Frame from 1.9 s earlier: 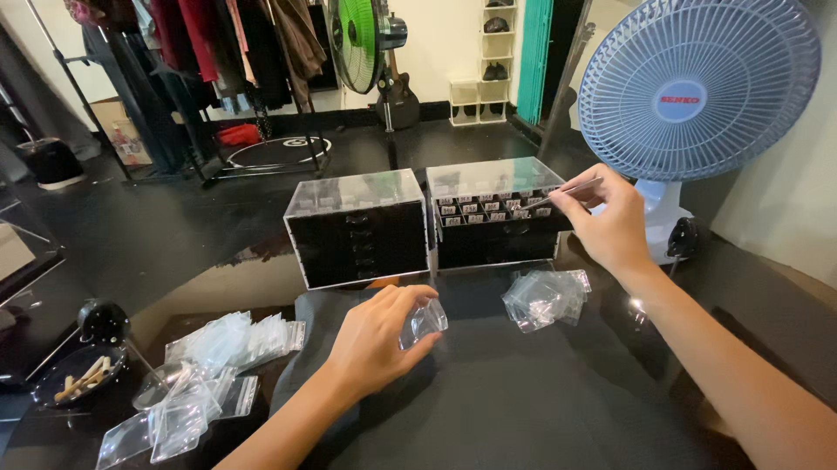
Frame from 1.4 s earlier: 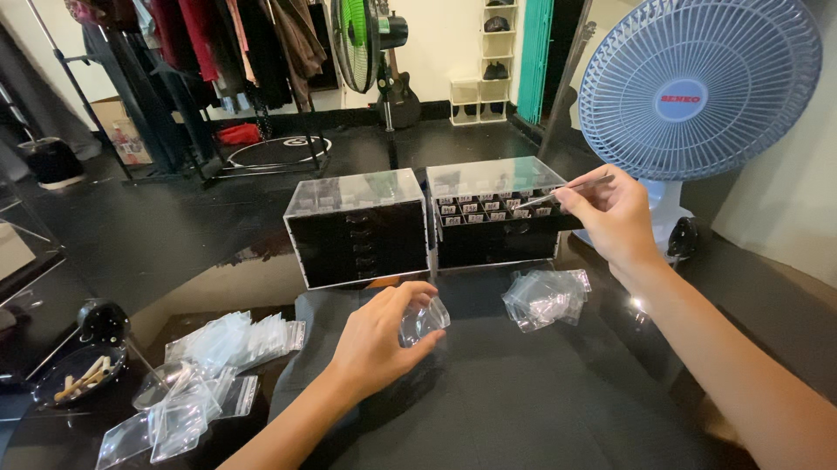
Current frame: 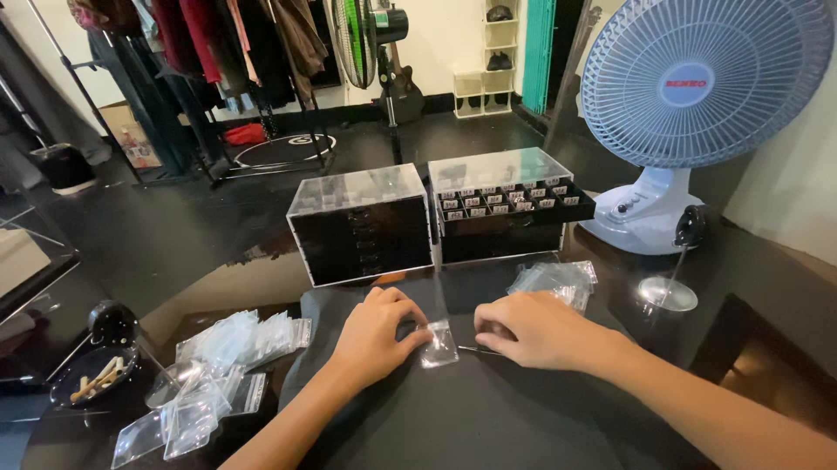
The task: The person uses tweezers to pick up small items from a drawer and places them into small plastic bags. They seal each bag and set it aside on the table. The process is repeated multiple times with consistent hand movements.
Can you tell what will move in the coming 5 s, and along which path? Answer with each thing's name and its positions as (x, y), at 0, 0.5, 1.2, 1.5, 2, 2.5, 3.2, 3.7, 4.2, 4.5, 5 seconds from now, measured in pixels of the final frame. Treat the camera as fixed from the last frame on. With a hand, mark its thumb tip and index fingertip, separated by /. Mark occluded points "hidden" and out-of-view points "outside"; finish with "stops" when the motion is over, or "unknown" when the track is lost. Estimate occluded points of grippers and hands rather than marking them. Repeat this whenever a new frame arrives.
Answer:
small clear zip bag: (438, 345) (449, 317) (459, 313) (506, 291) hidden hidden hidden hidden hidden hidden hidden
small clear zip bag: hidden hidden hidden hidden hidden (279, 280) (452, 353) (438, 330) (444, 341) (461, 342) (448, 339)
left hand: (428, 336)/(422, 330) (456, 321)/(453, 303) (452, 318)/(451, 329) (342, 286)/(326, 299) (243, 329)/(221, 328) (275, 275)/(271, 277) (453, 357)/(441, 334) (442, 322)/(432, 322) (443, 323)/(452, 328) (454, 337)/(454, 340) (472, 357)/(463, 313)
right hand: (489, 338)/(485, 337) (465, 314)/(467, 322) (463, 306)/(469, 312) (507, 278)/(503, 275) (505, 291)/(501, 281) (479, 304)/(479, 305) (473, 316)/(471, 314) (463, 322)/(456, 329) (458, 334)/(451, 342) (459, 328)/(462, 334) (457, 332)/(463, 335)

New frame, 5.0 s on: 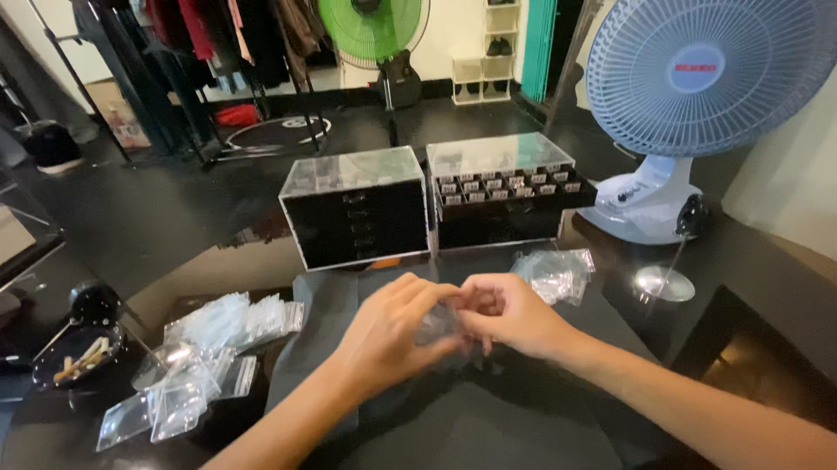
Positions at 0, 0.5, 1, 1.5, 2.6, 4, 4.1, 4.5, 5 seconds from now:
metal tweezers: (489, 340) (489, 340) (484, 336) hidden (560, 177) (513, 234) (513, 276) (489, 344) (489, 344)
small clear zip bag: (442, 324) (437, 314) (394, 287) (395, 292) (401, 297) (416, 294) (418, 296) (444, 308) (451, 308)
left hand: (466, 342)/(457, 298) (447, 323)/(449, 289) (410, 297)/(404, 269) (409, 298)/(404, 274) (417, 308)/(413, 283) (437, 311)/(423, 290) (433, 306)/(423, 289) (452, 317)/(437, 313) (451, 312)/(443, 324)
right hand: (451, 317)/(457, 320) (455, 305)/(455, 306) (482, 323)/(482, 326) (530, 216)/(521, 213) (554, 178)/(564, 183) (497, 234)/(497, 238) (485, 269)/(486, 272) (452, 305)/(456, 311) (458, 309)/(467, 318)

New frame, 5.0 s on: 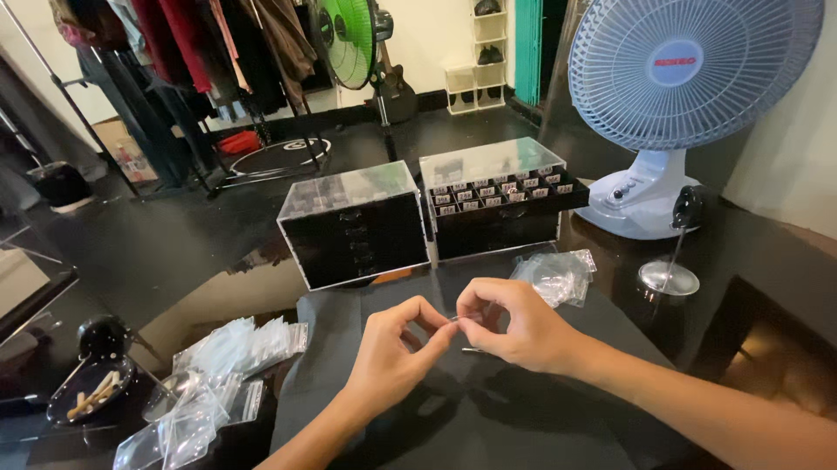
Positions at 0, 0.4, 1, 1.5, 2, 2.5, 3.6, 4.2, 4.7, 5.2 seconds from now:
small clear zip bag: (452, 322) (451, 317) (497, 279) hidden hidden hidden hidden hidden hidden hidden
small clear zip bag: hidden hidden hidden hidden (252, 300) (428, 345) (438, 363) (445, 365) (454, 361) (446, 337)
left hand: (453, 326)/(446, 339) (447, 320)/(441, 335) (338, 278)/(333, 286) (228, 326)/(228, 322) (249, 297)/(242, 304) (442, 317)/(439, 284) (449, 335)/(435, 332) (440, 334)/(438, 337) (438, 337)/(461, 352) (462, 345)/(462, 315)
right hand: (459, 323)/(469, 331) (464, 309)/(470, 317) (501, 261)/(495, 258) (493, 313)/(483, 292) (481, 311)/(473, 300) (449, 331)/(426, 326) (446, 332)/(451, 340) (445, 332)/(457, 338) (449, 340)/(466, 346) (463, 330)/(484, 331)

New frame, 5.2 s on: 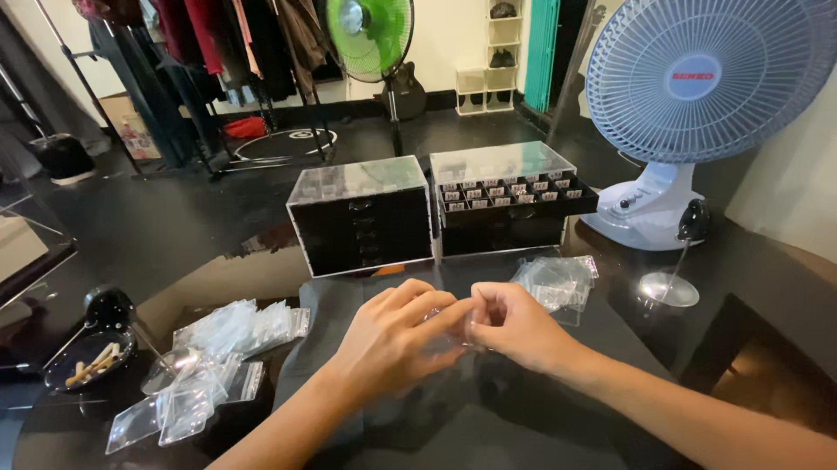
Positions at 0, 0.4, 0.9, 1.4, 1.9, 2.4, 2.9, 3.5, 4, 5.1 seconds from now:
metal tweezers: hidden (490, 351) (529, 264) (564, 185) (568, 188) (567, 184) (481, 265) (497, 391) stops
small clear zip bag: (451, 329) (422, 305) (415, 303) (422, 311) (425, 314) (425, 314) (429, 304) (430, 314) (450, 314) (459, 330)
left hand: (467, 338)/(470, 308) (428, 311)/(430, 288) (427, 308)/(425, 286) (438, 314)/(434, 294) (443, 320)/(434, 298) (443, 317)/(436, 296) (440, 315)/(434, 292) (438, 301)/(433, 296) (452, 309)/(457, 313) (446, 314)/(440, 324)
right hand: (467, 324)/(488, 326) (483, 337)/(489, 329) (508, 259)/(504, 247) (559, 185)/(561, 180) (553, 191)/(551, 191) (567, 179)/(566, 182) (484, 262)/(485, 259) (466, 298)/(462, 300) (464, 303)/(464, 309) (460, 310)/(467, 313)

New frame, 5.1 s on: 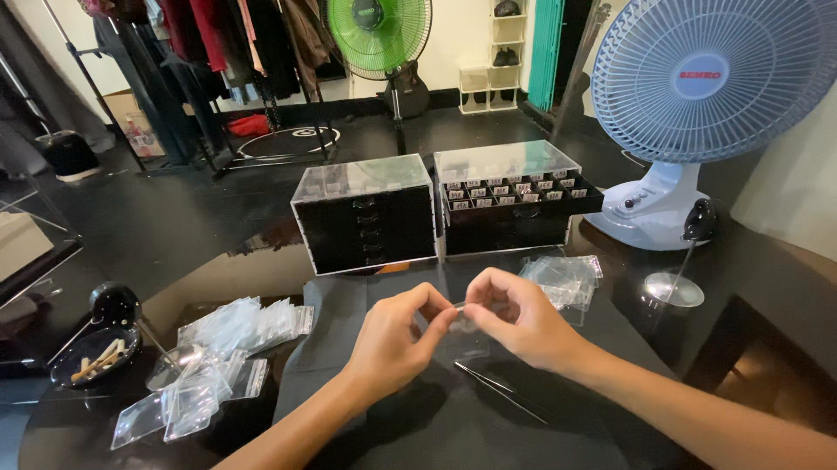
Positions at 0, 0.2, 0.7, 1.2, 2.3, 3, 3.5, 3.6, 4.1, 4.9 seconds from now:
small clear zip bag: (464, 329) (458, 323) (468, 327) (461, 310) hidden hidden hidden hidden hidden hidden
small clear zip bag: hidden hidden hidden hidden (318, 249) (461, 353) (460, 320) (459, 320) (450, 323) (446, 329)
left hand: (452, 313)/(445, 323) (459, 320)/(454, 323) (457, 317)/(447, 326) (448, 308)/(449, 301) (301, 242)/(307, 234) (459, 324)/(458, 305) (448, 317)/(463, 308) (449, 313)/(461, 312) (449, 316)/(462, 321) (468, 334)/(450, 323)
right hand: (465, 309)/(472, 313) (467, 310)/(472, 315) (465, 309)/(475, 316) (470, 299)/(467, 299) (497, 294)/(495, 286) (462, 331)/(458, 327) (474, 323)/(480, 329) (472, 321)/(479, 325) (464, 324)/(468, 336) (465, 320)/(468, 330)

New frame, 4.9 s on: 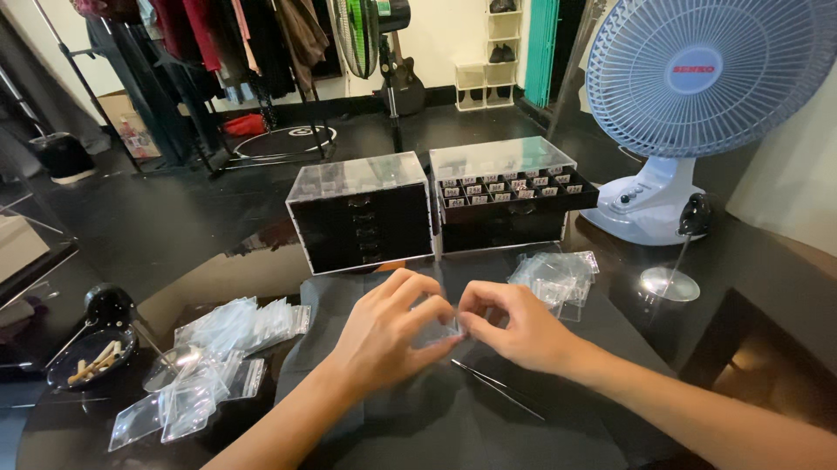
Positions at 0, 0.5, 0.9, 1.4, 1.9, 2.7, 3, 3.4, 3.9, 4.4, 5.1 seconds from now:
metal tweezers: (497, 386) (495, 389) (474, 314) (575, 165) (562, 180) (563, 182) (570, 172) (535, 195) (484, 257) (516, 371) (496, 366)
small clear zip bag: (439, 326) (421, 310) (406, 303) (412, 305) (413, 307) (415, 309) (415, 311) (418, 304) (424, 307) (407, 300) (449, 309)
left hand: (462, 332)/(443, 320) (435, 319)/(424, 300) (418, 317)/(415, 289) (426, 317)/(418, 288) (428, 318)/(420, 291) (431, 321)/(422, 293) (433, 321)/(423, 293) (439, 316)/(425, 285) (448, 321)/(431, 280) (417, 289)/(404, 265) (451, 311)/(445, 305)
right hand: (459, 317)/(462, 328) (466, 377)/(495, 367) (472, 315)/(469, 325) (560, 175)/(576, 165) (552, 180)/(553, 184) (553, 180)/(557, 185) (560, 173)/(560, 175) (535, 192)/(539, 190) (485, 253)/(487, 251) (480, 348)/(455, 329) (459, 310)/(455, 305)

